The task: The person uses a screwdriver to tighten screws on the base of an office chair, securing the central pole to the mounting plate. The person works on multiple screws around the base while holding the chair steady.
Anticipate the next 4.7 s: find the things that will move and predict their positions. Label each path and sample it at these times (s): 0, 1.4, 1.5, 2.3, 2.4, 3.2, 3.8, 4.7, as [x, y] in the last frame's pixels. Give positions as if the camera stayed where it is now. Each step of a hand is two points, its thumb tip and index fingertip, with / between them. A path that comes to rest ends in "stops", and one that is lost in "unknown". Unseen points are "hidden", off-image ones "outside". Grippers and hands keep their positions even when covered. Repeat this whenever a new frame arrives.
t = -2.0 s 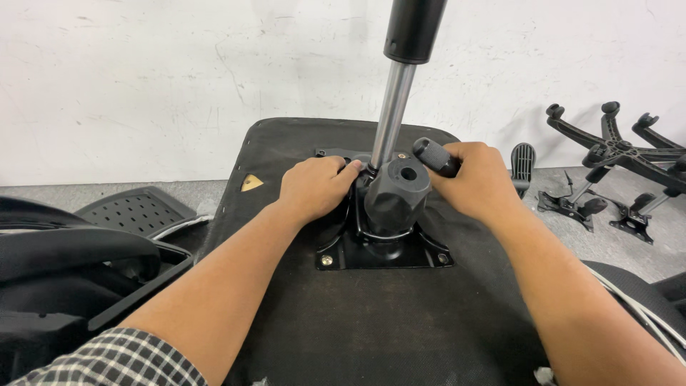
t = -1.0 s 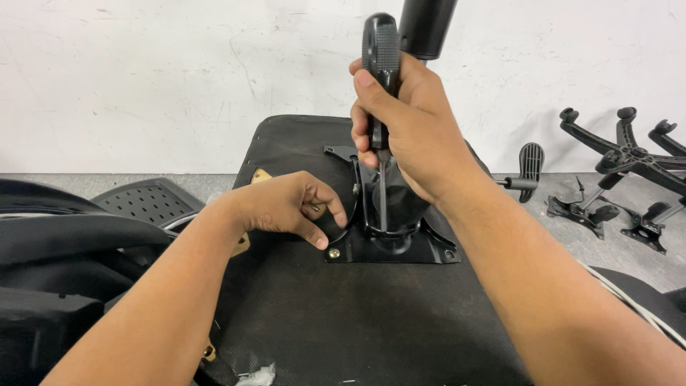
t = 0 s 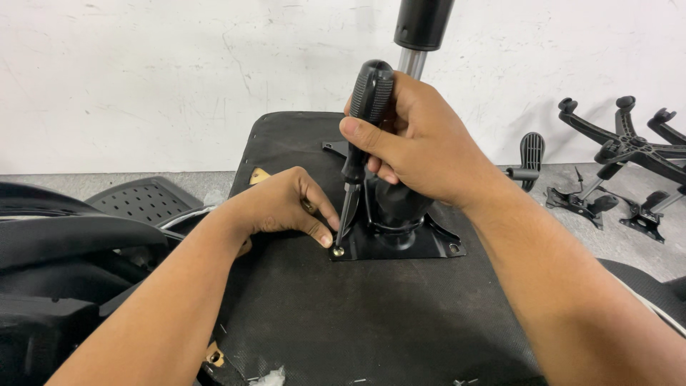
black-handled screwdriver: [357, 159] [357, 159] [356, 160] [357, 159] [358, 161] [394, 130] [385, 147] [484, 149]
left hand: [330, 245]/[339, 228] [331, 244]/[336, 233] [330, 244]/[336, 233] [325, 248]/[335, 234] [325, 248]/[336, 233] [334, 248]/[342, 228] [332, 248]/[342, 227] [348, 158]/[335, 173]
right hand: [341, 125]/[356, 120] [365, 117]/[353, 69] [346, 121]/[345, 71] [375, 109]/[364, 66] [361, 111]/[354, 59] [433, 70]/[441, 33] [404, 99]/[414, 54] [522, 120]/[512, 125]

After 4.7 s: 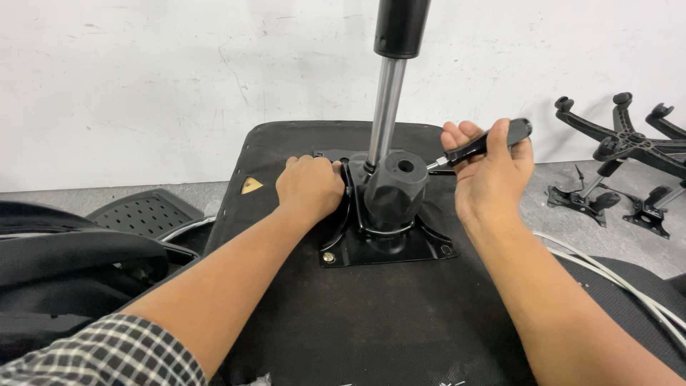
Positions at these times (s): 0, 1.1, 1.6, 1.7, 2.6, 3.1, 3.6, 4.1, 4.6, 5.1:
black-handled screwdriver: [472, 149] [468, 208] [468, 206] [467, 206] [466, 205] [464, 205] [466, 205] [469, 200] [470, 109] [405, 70]
left hand: [339, 163]/[327, 178] [332, 183]/[327, 181] [333, 182]/[329, 181] [328, 177]/[325, 180] [320, 140]/[319, 141] [321, 142]/[322, 149] [323, 144]/[319, 148] [324, 142]/[318, 149] [316, 144]/[320, 147] [319, 149]/[318, 151]
right hand: [507, 120]/[498, 125] [439, 167]/[446, 154] [431, 168]/[440, 158] [432, 168]/[441, 158] [431, 168]/[440, 153] [430, 167]/[438, 153] [431, 167]/[439, 153] [440, 147]/[444, 149] [500, 54]/[483, 65] [419, 38]/[415, 45]

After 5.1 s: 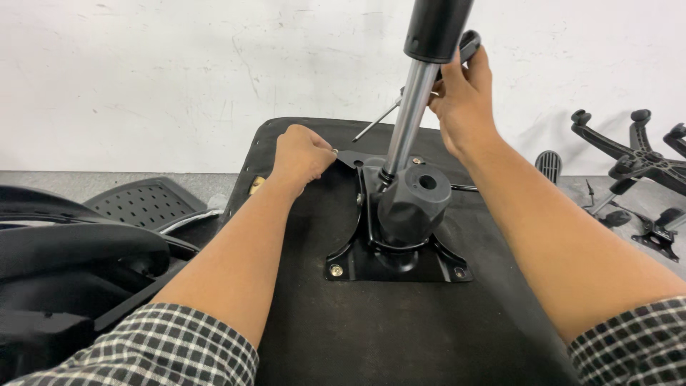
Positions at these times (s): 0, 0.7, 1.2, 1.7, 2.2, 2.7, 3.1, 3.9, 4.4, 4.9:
black-handled screwdriver: [429, 79] [355, 82] [351, 81] [348, 83] [345, 82] [334, 83] [338, 86] [335, 84] [334, 82] [329, 83]
right hand: [448, 46]/[442, 53] [360, 44]/[359, 41] [349, 46]/[348, 39] [347, 47]/[347, 39] [340, 56]/[339, 15] [326, 50]/[319, 13] [325, 53]/[322, 19] [322, 47]/[318, 14] [341, 38]/[329, 14] [337, 49]/[326, 20]

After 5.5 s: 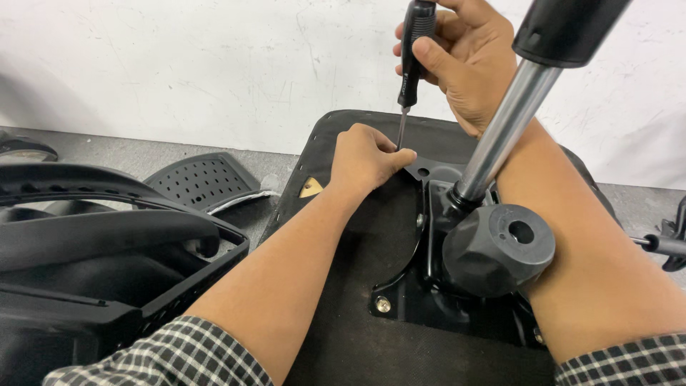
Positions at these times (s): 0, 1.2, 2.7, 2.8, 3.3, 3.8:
right hand: [418, 44]/[419, 3] [426, 41]/[424, 21] [414, 42]/[418, 4] [429, 32]/[425, 7] [434, 44]/[430, 23] [411, 37]/[412, 17]

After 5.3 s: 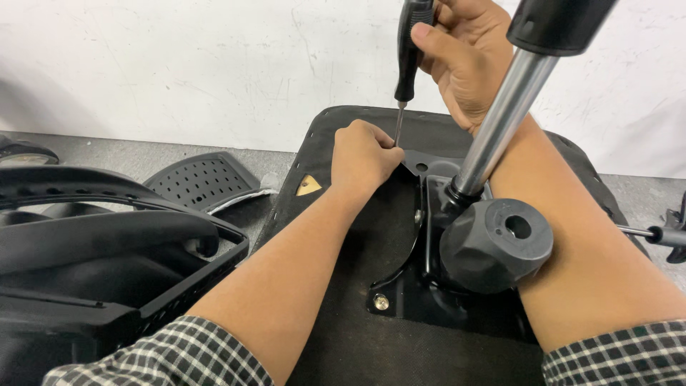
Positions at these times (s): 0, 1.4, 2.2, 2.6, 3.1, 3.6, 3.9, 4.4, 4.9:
left hand: [395, 152]/[390, 146] [408, 154]/[391, 151] [401, 149]/[394, 149] [399, 149]/[393, 153] [400, 150]/[391, 151] [401, 153]/[391, 149] [416, 167]/[383, 154] stops
right hand: [415, 30]/[412, 8] [421, 30]/[415, 10] [420, 28]/outside [411, 34]/outside [404, 42]/outside [400, 36]/[399, 3] [399, 42]/[402, 1] [417, 30]/outside [405, 50]/outside

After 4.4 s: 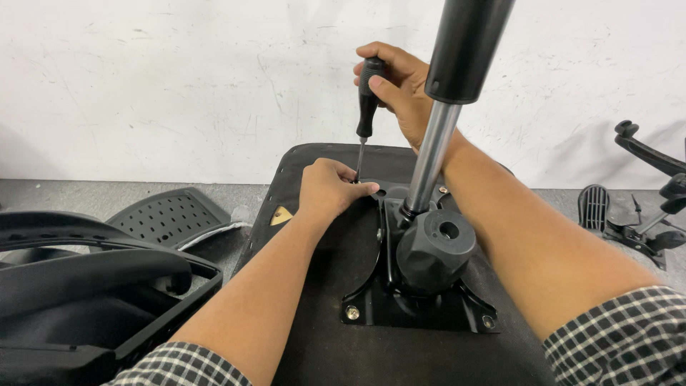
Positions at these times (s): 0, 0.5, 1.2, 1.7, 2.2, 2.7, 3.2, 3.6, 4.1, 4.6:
black-handled screwdriver: [366, 120] [366, 117] [424, 130] [467, 153] [486, 163] [507, 163] [445, 185] [391, 246] stops
brass screw: [356, 182] [355, 182] hidden hidden [362, 199] stops
left hand: [376, 190]/[348, 178] [374, 190]/[348, 179] [355, 195]/[360, 183] [366, 198]/[362, 189] [375, 243]/[357, 247] [369, 331]/[371, 310] [357, 335]/[362, 313] [357, 336]/[355, 312] [356, 333]/[354, 311] [357, 329]/[357, 311]
right hand: [367, 84]/[364, 59] [359, 98]/[363, 50] [442, 92]/[457, 66] [484, 127]/[517, 99] [506, 136]/[545, 117] [515, 125]/[572, 75] [475, 132]/[488, 69] [395, 202]/[391, 139] [393, 203]/[393, 135] [397, 207]/[392, 134]

